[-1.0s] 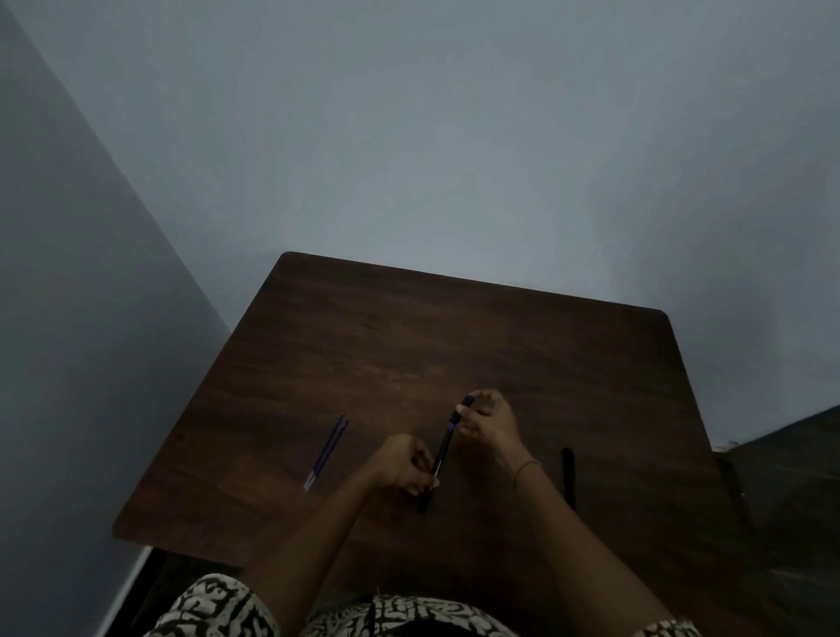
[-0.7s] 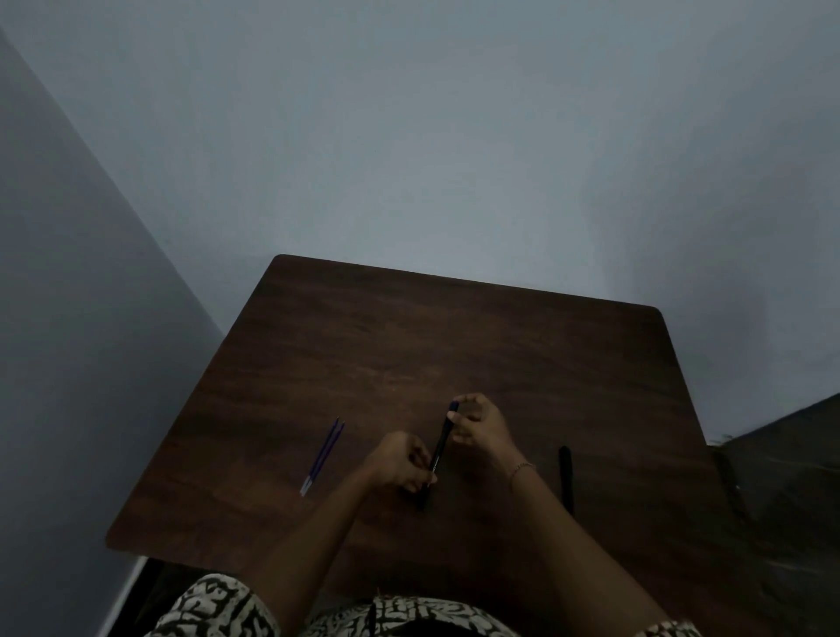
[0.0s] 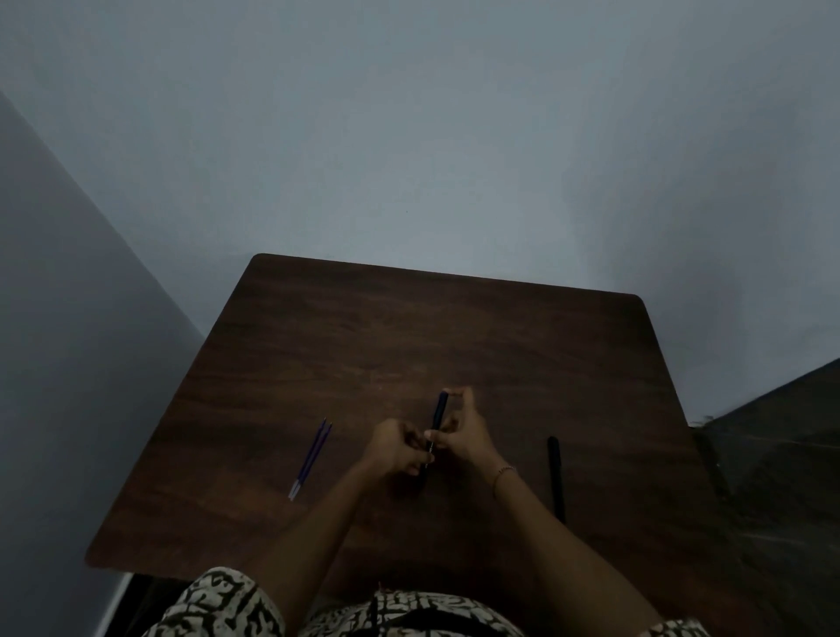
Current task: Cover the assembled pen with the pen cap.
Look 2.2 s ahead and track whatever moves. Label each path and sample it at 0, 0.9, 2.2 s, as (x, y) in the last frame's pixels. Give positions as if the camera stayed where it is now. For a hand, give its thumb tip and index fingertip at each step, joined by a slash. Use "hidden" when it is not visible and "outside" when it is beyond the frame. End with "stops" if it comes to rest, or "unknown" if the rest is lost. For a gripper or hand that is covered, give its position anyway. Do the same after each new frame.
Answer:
black pen: (432, 443) (505, 445) (545, 488)
dark pen cap: (440, 407) (513, 417) (543, 456)
left hand: (429, 459)/(424, 446) (496, 493)/(503, 451) (552, 545)/(529, 440)
right hand: (429, 437)/(447, 398) (501, 440)/(515, 407) (553, 430)/(551, 439)

